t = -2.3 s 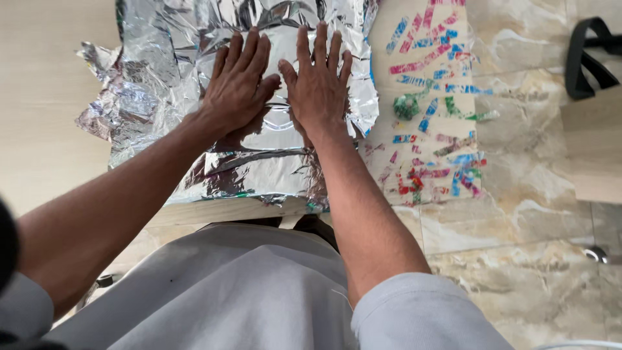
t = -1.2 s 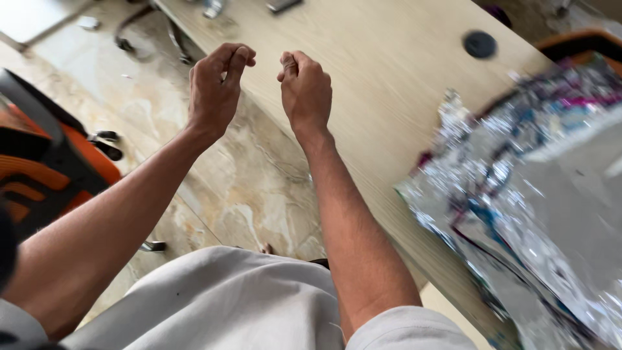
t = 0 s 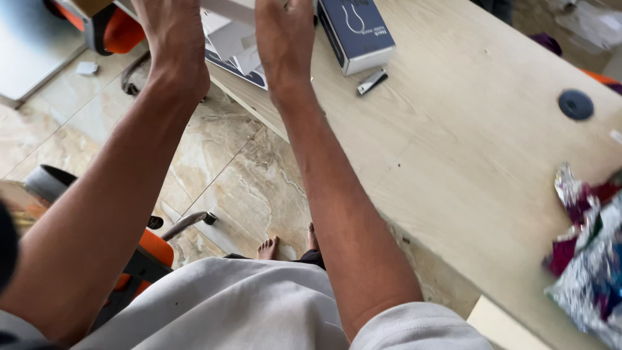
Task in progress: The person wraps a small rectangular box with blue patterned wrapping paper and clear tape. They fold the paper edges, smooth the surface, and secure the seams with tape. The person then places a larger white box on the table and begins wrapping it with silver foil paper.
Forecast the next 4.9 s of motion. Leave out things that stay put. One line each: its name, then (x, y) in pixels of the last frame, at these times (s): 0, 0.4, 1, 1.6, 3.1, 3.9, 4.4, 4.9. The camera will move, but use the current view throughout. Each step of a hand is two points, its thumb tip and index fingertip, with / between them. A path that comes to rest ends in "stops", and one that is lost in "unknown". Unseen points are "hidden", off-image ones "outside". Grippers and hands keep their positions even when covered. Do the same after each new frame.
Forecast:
white neck holder mount box: (231, 10) (405, 77) (445, 165) (474, 141) (481, 123) (477, 128) (470, 113) (486, 134)
left hand: outside (412, 96)/(376, 73) (434, 122)/(416, 137) (461, 111)/(451, 116) (483, 101)/(470, 82) (481, 97)/(460, 91) (447, 86)/(448, 98) (471, 100)/(463, 108)
right hand: outside (475, 79)/(436, 81) (509, 162)/(473, 167) (533, 148)/(507, 146) (527, 132)/(523, 135) (525, 138)/(518, 140) (603, 113)/(574, 101) (595, 216)/(600, 219)

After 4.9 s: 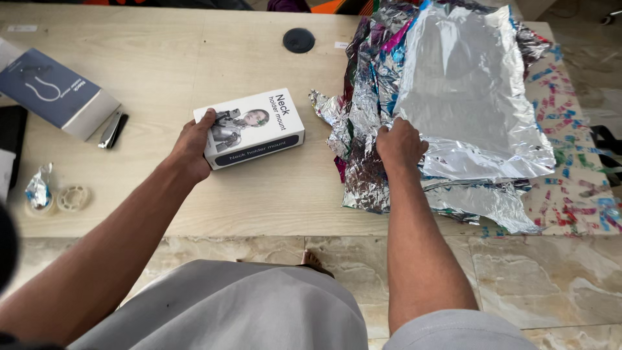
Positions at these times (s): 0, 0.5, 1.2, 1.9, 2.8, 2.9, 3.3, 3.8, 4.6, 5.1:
white neck holder mount box: (251, 126) (254, 119) (242, 98) (133, 98) (228, 125) (228, 124) (227, 127) (220, 121) (220, 121) (211, 115)
blue patterned foil wrapping sheet: (465, 92) (467, 84) (419, 80) (280, 107) (236, 124) (237, 123) (237, 123) (234, 126) (231, 150) (229, 144)
left hand: (209, 111)/(217, 118) (213, 106)/(220, 114) (195, 97)/(215, 102) (75, 107)/(104, 108) (186, 112)/(198, 121) (185, 112)/(197, 121) (187, 116)/(196, 119) (235, 185)/(232, 169) (221, 191)/(221, 184) (224, 202)/(228, 185)
right hand: (383, 130)/(392, 128) (398, 134)/(406, 131) (365, 76)/(369, 65) (195, 124)/(204, 125) (253, 171)/(264, 145) (255, 172)/(269, 145) (275, 171)/(292, 143) (271, 174)/(275, 158) (248, 178)/(253, 164) (243, 146)/(237, 98)

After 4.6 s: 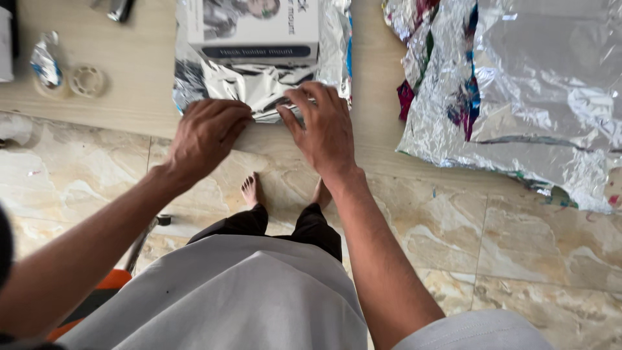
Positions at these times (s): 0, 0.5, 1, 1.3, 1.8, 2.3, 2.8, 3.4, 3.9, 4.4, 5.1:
white neck holder mount box: (255, 25) (243, 18) (267, 28) (262, 30) (282, 43) (282, 43) (282, 43) (298, 33) stops
blue patterned foil wrapping sheet: (262, 70) (258, 59) (263, 40) (264, 31) (268, 32) (280, 24) (287, 22) (289, 11) (283, 22) (285, 28) (286, 30)
left hand: (249, 121)/(249, 112) (252, 134)/(257, 114) (251, 135)/(257, 113) (251, 137)/(259, 118) (251, 111)/(248, 104) (247, 106)/(242, 97) (244, 84)/(248, 78) (242, 78)/(248, 69) (233, 70)/(240, 59) (234, 70)/(238, 58) (238, 74)/(230, 62)
right hand: (282, 110)/(290, 92) (275, 65)/outside (294, 74)/(297, 21) (283, 73)/(289, 23) (301, 121)/(301, 108) (336, 103)/(338, 95) (342, 84)/(344, 79) (353, 62)/(347, 63) (357, 54)/(350, 60) (354, 54)/(350, 57) (352, 57)/(353, 61)

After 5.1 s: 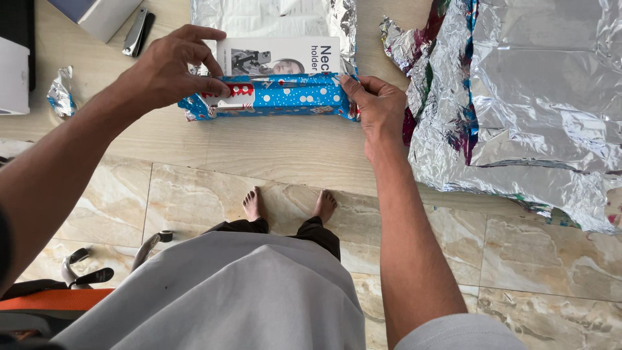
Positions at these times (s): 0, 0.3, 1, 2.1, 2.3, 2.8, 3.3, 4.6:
white neck holder mount box: (280, 60) (279, 62) (274, 60) (274, 60) (280, 57) (276, 55) (268, 55) (303, 59)
blue patterned foil wrapping sheet: (274, 51) (272, 50) (271, 48) (272, 41) (275, 32) (274, 25) (264, 29) (309, 39)
dark blue neck holder mount box: (97, 14) (97, 14) (97, 14) (97, 14) (97, 14) outside outside (223, 56)
pile of silver foil sheets: (520, 102) (520, 102) (532, 98) (435, 113) stops
left hand: (225, 95)/(217, 82) (224, 87)/(222, 53) (222, 88)/(217, 67) (195, 40)/(194, 24) (132, 15)/outside (129, 32)/outside (120, 20)/outside (256, 151)/(251, 60)
right hand: (342, 79)/(344, 82) (343, 80)/(343, 83) (388, 69)/(388, 73) (262, 83)/(278, 76) (268, 80)/(282, 75) (266, 75)/(281, 77) (261, 75)/(275, 85) (276, 74)/(280, 67)

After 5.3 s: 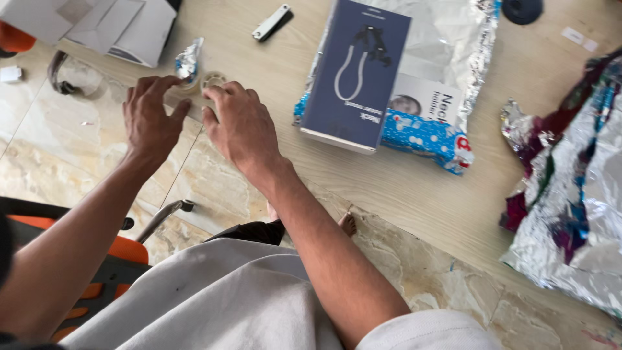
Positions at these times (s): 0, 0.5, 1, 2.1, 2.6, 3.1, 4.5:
tape roll with white spoked core: (214, 83) (214, 83) (214, 83) (200, 51) (215, 34) (224, 41) (212, 8)
small scrap of blue foil paper: (189, 61) (189, 59) (216, 47) stops
left hand: (186, 104)/(178, 81) (196, 110)/(192, 90) (158, 70)/(172, 72) (183, 32)/(198, 24) (178, 10)/(222, 13) (207, 9)/(247, 25) (199, 4)/(219, 23)
right hand: (201, 112)/(205, 92) (192, 75)/(200, 60) (222, 48)/(220, 44) (205, 65)/(199, 54) (234, 54)/(222, 36) (243, 60)/(227, 34) (230, 22)/(214, 7)

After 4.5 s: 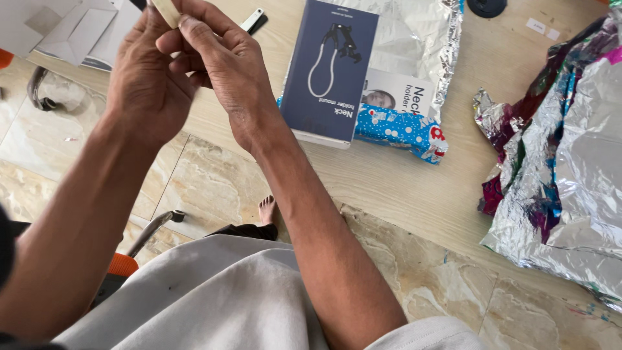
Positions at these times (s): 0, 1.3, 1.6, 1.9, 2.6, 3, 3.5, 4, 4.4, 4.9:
clear tape roll: hidden (174, 85) (186, 94) (160, 70) (158, 48) (194, 28) (274, 4) outside outside (367, 7)
tape roll with white spoked core: (166, 11) (136, 114) (130, 116) (158, 105) (177, 83) stops
left hand: (153, 7)/(176, 25) (120, 92)/(130, 98) (147, 109)/(143, 104) (172, 108)/(165, 89) (113, 35)/(137, 57) (177, 28)/(201, 26) outside outside outside outside
right hand: (187, 24)/(170, 9) (172, 111)/(172, 96) (187, 113)/(187, 96) (159, 65)/(152, 71) (166, 46)/(137, 56) (205, 52)/(184, 36) (296, 11)/(255, 24) (335, 16)/(301, 21) (408, 4)/outside (383, 19)/(350, 22)

